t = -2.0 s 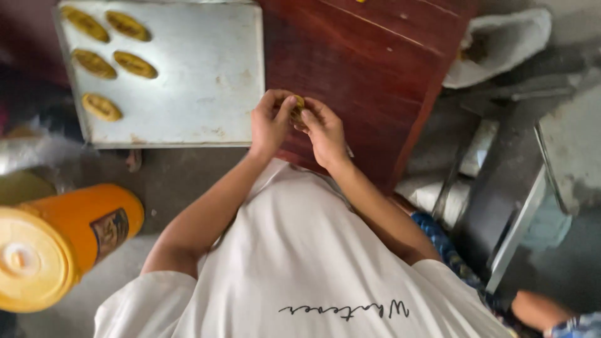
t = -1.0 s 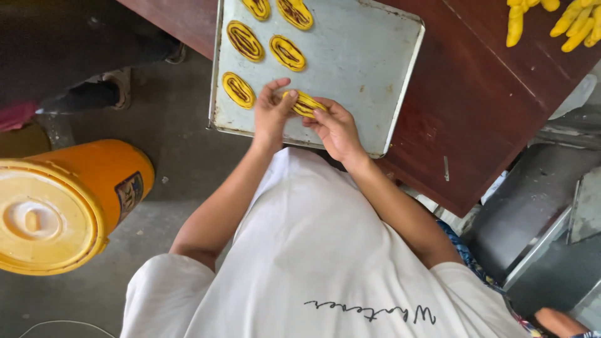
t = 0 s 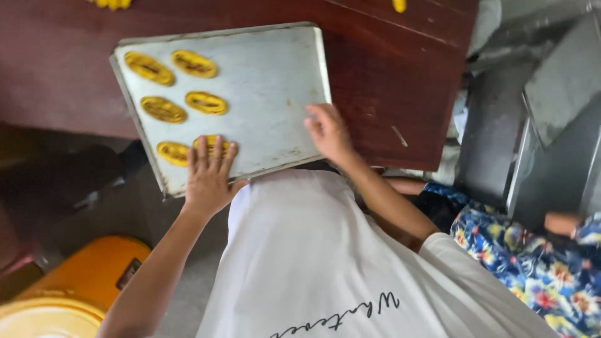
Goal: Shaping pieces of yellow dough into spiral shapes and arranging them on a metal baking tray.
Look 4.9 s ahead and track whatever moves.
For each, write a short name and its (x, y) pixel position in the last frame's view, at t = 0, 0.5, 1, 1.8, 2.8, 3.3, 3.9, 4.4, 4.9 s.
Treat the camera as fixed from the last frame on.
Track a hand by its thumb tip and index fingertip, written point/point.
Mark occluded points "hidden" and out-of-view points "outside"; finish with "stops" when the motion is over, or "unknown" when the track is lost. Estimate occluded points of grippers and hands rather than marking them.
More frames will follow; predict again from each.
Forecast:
yellow dough piece: hidden hidden (232, 21) hidden (399, 90) (394, 101) (380, 106) (382, 105) (394, 110)
small metal blade: (400, 136) (400, 136) (404, 125) (409, 125) (437, 119) (436, 111) (406, 108) (398, 109) (420, 137)
left hand: (248, 183)/(234, 146) outside (239, 20)/outside (436, 58)/(429, 24) (401, 96)/(408, 86) (409, 114)/(409, 105) (387, 96)/(382, 93) (389, 95)/(381, 95) (413, 108)/(406, 84)
right hand: (307, 122)/(308, 109) (426, 127)/(431, 120) (407, 132)/(413, 130) (412, 133)/(414, 133) (434, 125)/(436, 122) (435, 124)/(435, 111) (406, 126)/(403, 112) (398, 127)/(393, 112) (420, 149)/(417, 130)

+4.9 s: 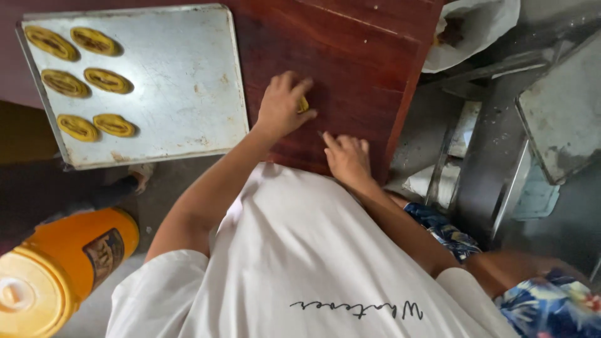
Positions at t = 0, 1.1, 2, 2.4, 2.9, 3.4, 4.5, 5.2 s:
yellow dough piece: (301, 103) (179, 66) (117, 46) stops
yellow dough piece: hidden hidden outside (213, 36) (288, 94) (277, 80) (281, 118) (277, 104)
small metal blade: (322, 135) (291, 137) hidden hidden (320, 139) (322, 146) (318, 157) (291, 112)
left hand: (314, 101)/(303, 74) (133, 54)/(126, 42) (134, 83)/(97, 40) (207, 69)/(183, 14) (300, 108)/(292, 65) (291, 105)/(299, 73) (294, 138)/(290, 127) (273, 92)/(270, 88)
right hand: (329, 150)/(324, 128) (168, 66)/(164, 56) outside (213, 43)/(210, 25) (316, 152)/(326, 149) (321, 156)/(327, 158) (326, 165)/(330, 163) (301, 133)/(299, 117)

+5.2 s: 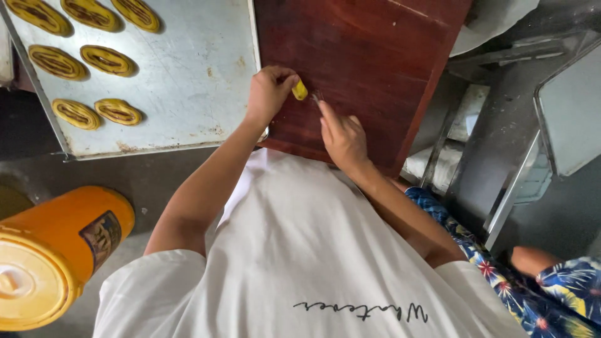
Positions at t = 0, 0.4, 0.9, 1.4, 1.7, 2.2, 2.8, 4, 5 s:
yellow dough piece: (299, 89) (297, 88) (295, 89) (300, 97) (300, 99) (207, 98) (150, 70) (152, 70) (135, 64)
small metal blade: (316, 99) (300, 91) (298, 93) (321, 125) (322, 137) stops
left hand: (296, 76)/(293, 71) (293, 76)/(290, 75) (293, 76)/(290, 75) (303, 82)/(298, 67) (305, 85)/(297, 82) (210, 97)/(201, 87) (145, 57)/(134, 47) (148, 61)/(144, 55) (221, 65)/(218, 47)
right hand: (323, 120)/(322, 104) (311, 109)/(303, 94) (307, 110)/(298, 96) (336, 141)/(325, 127) (333, 110)/(337, 93) (221, 100)/(216, 90) (174, 77)/(178, 70) (169, 80)/(178, 71) outside

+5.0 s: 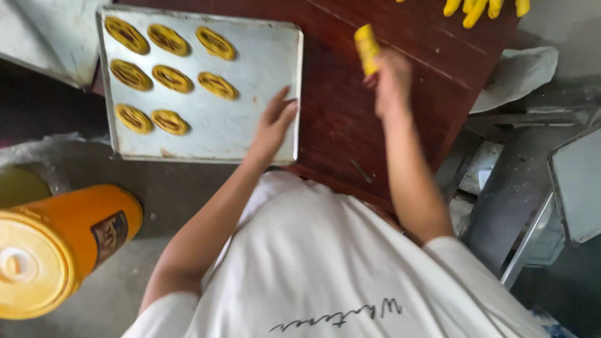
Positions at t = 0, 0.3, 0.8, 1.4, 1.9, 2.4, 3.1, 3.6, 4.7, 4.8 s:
yellow dough piece: (367, 50) (329, 106) (347, 128) (336, 129) (344, 142) (343, 145) (340, 143) (340, 144) (289, 157) (270, 161)
small metal blade: (362, 171) (353, 168) (348, 170) (356, 173) (358, 179) (373, 172) (346, 148) (344, 150) hidden hidden
left hand: (292, 106)/(289, 90) (331, 111)/(333, 97) (363, 133)/(367, 96) (336, 138)/(345, 120) (347, 157)/(352, 145) (345, 147)/(344, 133) (340, 131)/(338, 132) (340, 133)/(337, 132) (279, 153)/(277, 147) (264, 161)/(259, 152)
right hand: (376, 58)/(375, 52) (359, 165)/(366, 162) (353, 177)/(358, 178) (357, 182)/(362, 183) (360, 189)/(366, 182) (374, 184)/(373, 173) (348, 167)/(345, 151) (344, 165)/(342, 149) (295, 157)/(288, 146) (282, 158)/(271, 150)

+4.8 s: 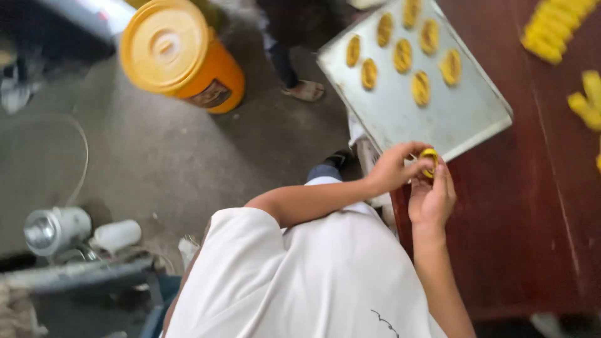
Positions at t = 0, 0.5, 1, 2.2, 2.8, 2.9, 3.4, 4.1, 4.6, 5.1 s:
yellow dough piece: (428, 162) (385, 132) (393, 123) (389, 108) stops
yellow dough piece: hidden hidden hidden outside (562, 200) (548, 218) (494, 227) (487, 213) (483, 208) (477, 210)
small metal blade: hidden hidden (464, 259) (480, 270) (555, 290) (540, 293) (540, 291) (491, 224) (479, 212) (467, 210)
left hand: (425, 158)/(425, 148) (379, 124)/(387, 113) (389, 116)/(407, 99) outside (535, 229)/(568, 195) (582, 228)/outside (469, 237)/(487, 234) (488, 201)/(488, 196) (485, 195)/(480, 192) (481, 196)/(477, 192)
right hand: (438, 169)/(432, 155) (392, 149)/(395, 142) (401, 138)/(412, 132) (456, 274)/(470, 276) (522, 287)/(529, 286) (511, 293)/(517, 291) (511, 290)/(513, 286) (473, 246)/(487, 230) (465, 232)/(476, 216) (461, 233)/(467, 215)

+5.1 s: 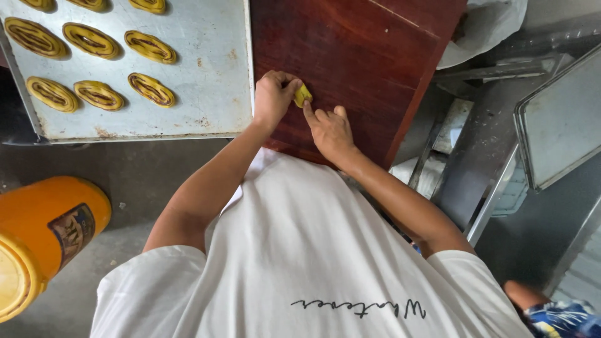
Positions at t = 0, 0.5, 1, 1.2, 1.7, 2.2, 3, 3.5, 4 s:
yellow dough piece: (151, 47) (151, 47) (151, 47) (151, 47) (151, 47) (151, 47) (177, 58) stops
yellow dough piece: (152, 89) (152, 89) (152, 89) (152, 89) (152, 89) (152, 89) (152, 89) (166, 96) (173, 96)
yellow dough piece: (301, 95) (305, 96) (264, 85) (232, 69) (183, 5) (202, 3) stops
small metal blade: (304, 100) (335, 134) stops
left hand: (298, 81)/(294, 80) (316, 99)/(311, 92) (259, 81)/(254, 68) (210, 50)/(210, 40) outside (150, 5)/outside (152, 48)/(141, 35) (143, 77)/(138, 70) (150, 90)/(141, 74)
right hand: (318, 120)/(306, 103) (342, 129)/(346, 111) (275, 82)/(267, 71) (240, 72)/(234, 58) (183, 10)/(186, 1) (186, 27)/(190, 20) (181, 65)/(186, 54) (176, 101)/(183, 89) (212, 77)/(214, 69)

